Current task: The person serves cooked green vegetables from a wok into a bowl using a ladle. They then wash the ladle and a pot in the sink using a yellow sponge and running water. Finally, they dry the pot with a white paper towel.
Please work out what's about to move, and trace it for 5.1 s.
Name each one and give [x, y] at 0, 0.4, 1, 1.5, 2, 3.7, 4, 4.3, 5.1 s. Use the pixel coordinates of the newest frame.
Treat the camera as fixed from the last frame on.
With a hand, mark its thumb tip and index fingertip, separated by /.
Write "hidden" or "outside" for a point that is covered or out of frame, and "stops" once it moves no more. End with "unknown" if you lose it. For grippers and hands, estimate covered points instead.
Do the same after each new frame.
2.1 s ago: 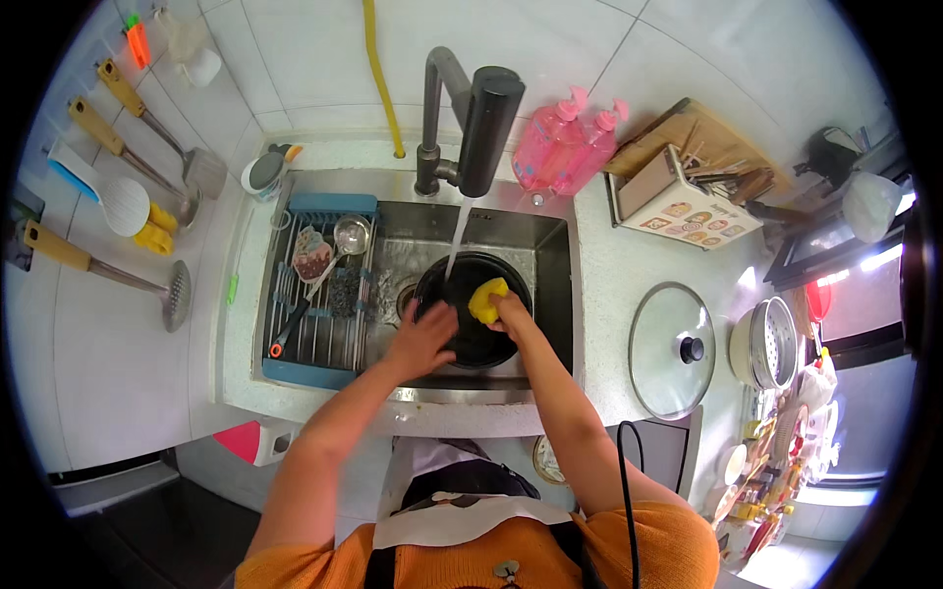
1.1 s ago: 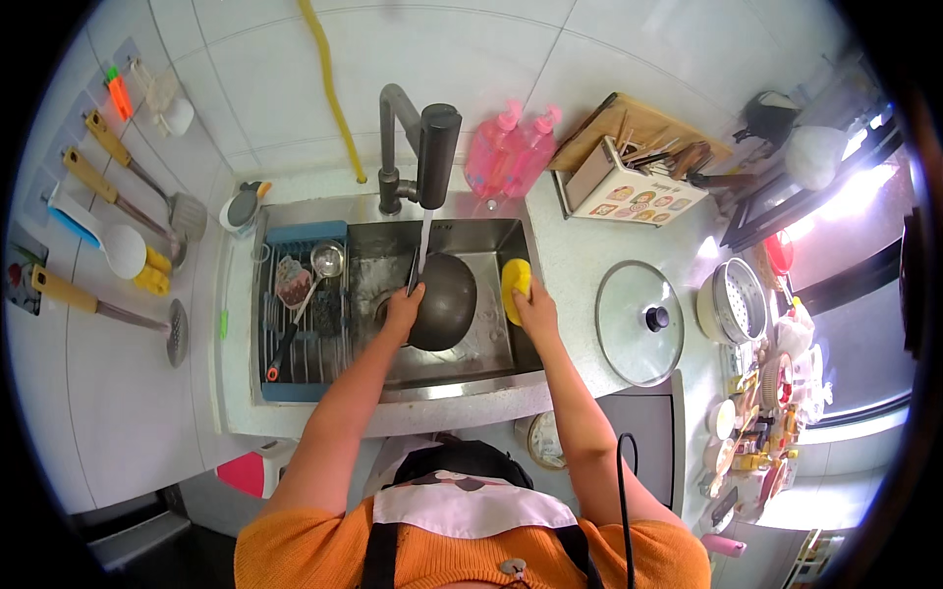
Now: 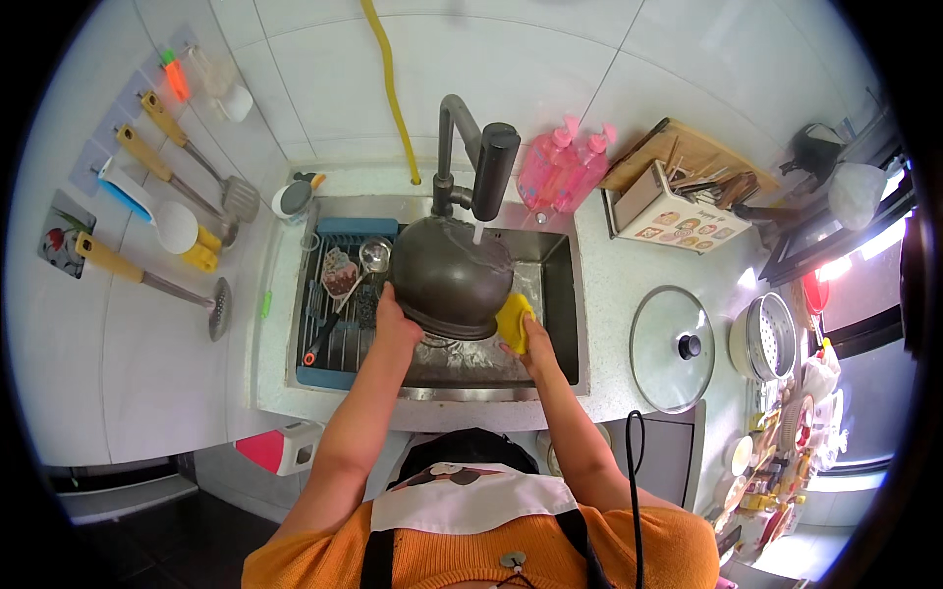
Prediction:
dark metal pot: [451, 277] [385, 300] [308, 328] [341, 317] [341, 311] [426, 306] [467, 289] [613, 328] [695, 462]
gray faucet lever: [463, 196] [463, 196] [463, 196] [463, 196] [458, 174] [480, 183] stops
left hand: [387, 280]/[411, 275] [313, 311]/[341, 302] [238, 350]/[260, 339] [274, 328]/[297, 320] [272, 322]/[295, 314] [375, 348]/[391, 329] [435, 339]/[427, 334] [604, 375]/[604, 350] [703, 466]/[706, 459]
right hand: [527, 314]/[517, 312] [513, 319]/[510, 316] [389, 294]/[385, 280] [498, 209]/[499, 217] [470, 178]/[480, 162] [585, 396]/[588, 382] [642, 445]/[641, 432] [694, 471]/[692, 458] [692, 579]/[690, 576]

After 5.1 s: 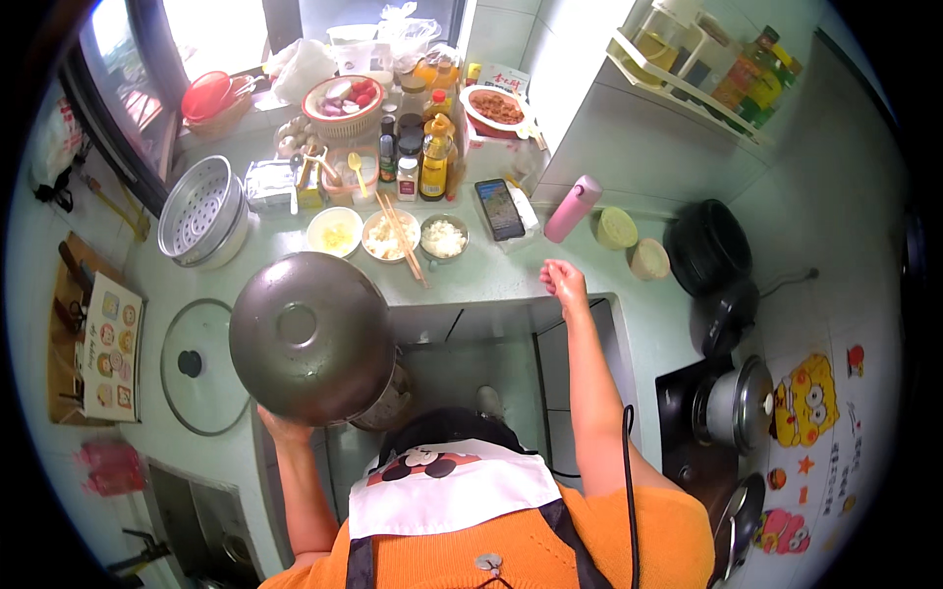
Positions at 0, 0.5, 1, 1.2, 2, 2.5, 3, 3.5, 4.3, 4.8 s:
dark metal pot: [312, 339] [351, 348] [320, 359] [324, 354] [314, 344] [312, 348] [301, 363] [288, 380] [275, 395] [237, 382]
white paper towel: [523, 211] [523, 206] [521, 202] [524, 203] [528, 195] [541, 185] [550, 241] [392, 316] [237, 433] [218, 462]
black smartphone: [498, 209] [498, 209] [498, 209] [498, 209] [498, 209] [489, 214] [473, 226] stops
left hand: [277, 376]/[278, 361] [317, 414]/[316, 393] [297, 423]/[295, 404] [297, 415]/[296, 396] [282, 400]/[283, 380] [276, 402]/[278, 383] [254, 413]/[263, 390] [235, 419]/[250, 399] [232, 432]/[250, 408] [230, 450]/[239, 434]
right hand: [548, 263]/[544, 263] [523, 224]/[531, 219] [517, 220]/[525, 221] [527, 207]/[531, 211] [544, 198]/[541, 200] [561, 182]/[560, 185] [562, 221]/[559, 227] [421, 301]/[419, 300] [290, 436]/[246, 421] [275, 465]/[240, 470]

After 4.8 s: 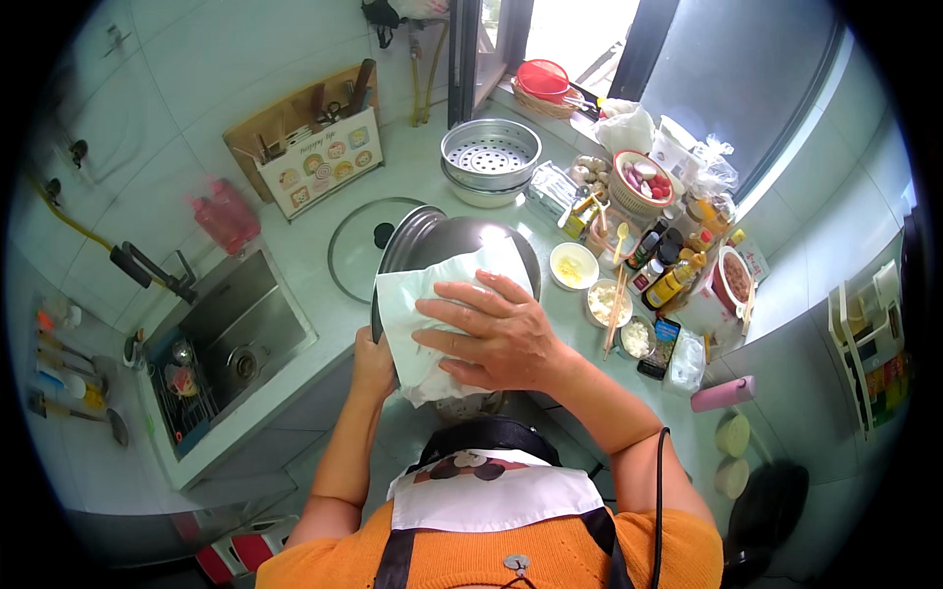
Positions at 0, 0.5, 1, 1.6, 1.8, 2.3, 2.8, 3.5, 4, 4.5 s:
dark metal pot: [457, 287] [463, 304] [470, 305] [473, 308] [469, 302] [454, 298] [446, 315] [457, 313] [456, 298] [472, 320]
white paper towel: [442, 317] [473, 266] [518, 237] [540, 265] [539, 271] [507, 297] [450, 302] [511, 335] [473, 294] [463, 286]
left hand: [397, 317]/[412, 316] [405, 311]/[419, 317] [389, 296]/[412, 294] [393, 295]/[412, 292] [391, 295]/[411, 290] [383, 298]/[402, 288] [383, 307]/[402, 295] [394, 297]/[411, 292] [400, 283]/[424, 289] [430, 317]/[436, 327]
right hand: [452, 360]/[429, 337] [497, 265]/[471, 239] [534, 231]/[510, 225] [556, 268]/[534, 249] [550, 282]/[536, 257] [525, 314]/[519, 282] [440, 344]/[430, 311] [520, 357]/[512, 334] [474, 336]/[463, 309] [470, 298]/[455, 283]

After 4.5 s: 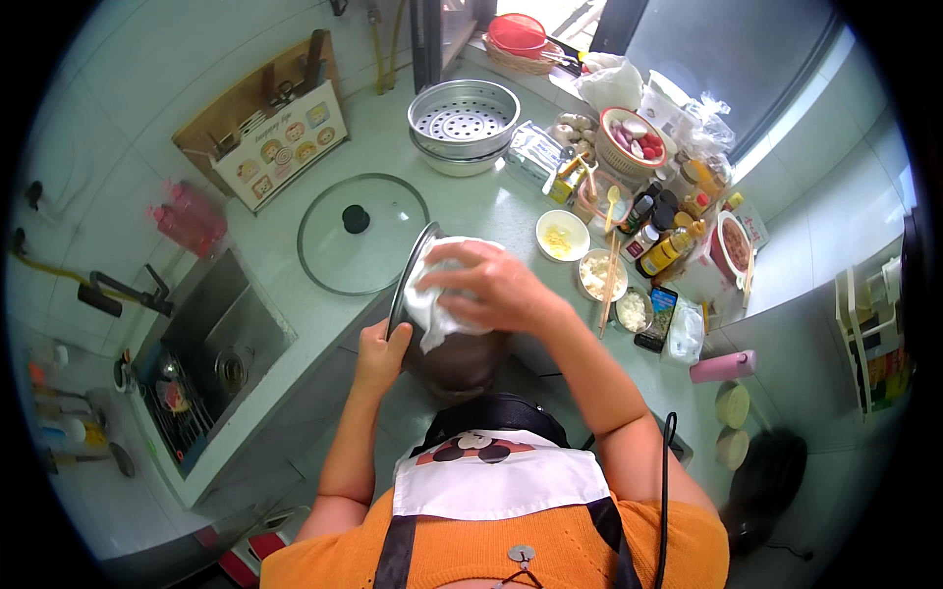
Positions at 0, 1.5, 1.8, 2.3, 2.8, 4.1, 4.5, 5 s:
dark metal pot: [454, 317] [407, 292] [407, 298] [409, 304] [430, 314] [471, 341] [458, 334] [459, 347]
white paper towel: [439, 287] [517, 256] [464, 247] [456, 246] [483, 223] [449, 268] [497, 229] [453, 273]
left hand: [406, 321]/[415, 326] [332, 307]/[350, 292] [333, 317]/[350, 299] [336, 320]/[354, 304] [337, 336]/[362, 322] [407, 334]/[398, 361] [374, 339]/[391, 348] [385, 335]/[397, 351]
right hand: [448, 299]/[429, 285] [535, 267]/[530, 241] [472, 257]/[463, 241] [471, 280]/[458, 251] [507, 252]/[491, 231] [493, 265]/[470, 269] [505, 250]/[498, 228] [477, 272]/[435, 262]

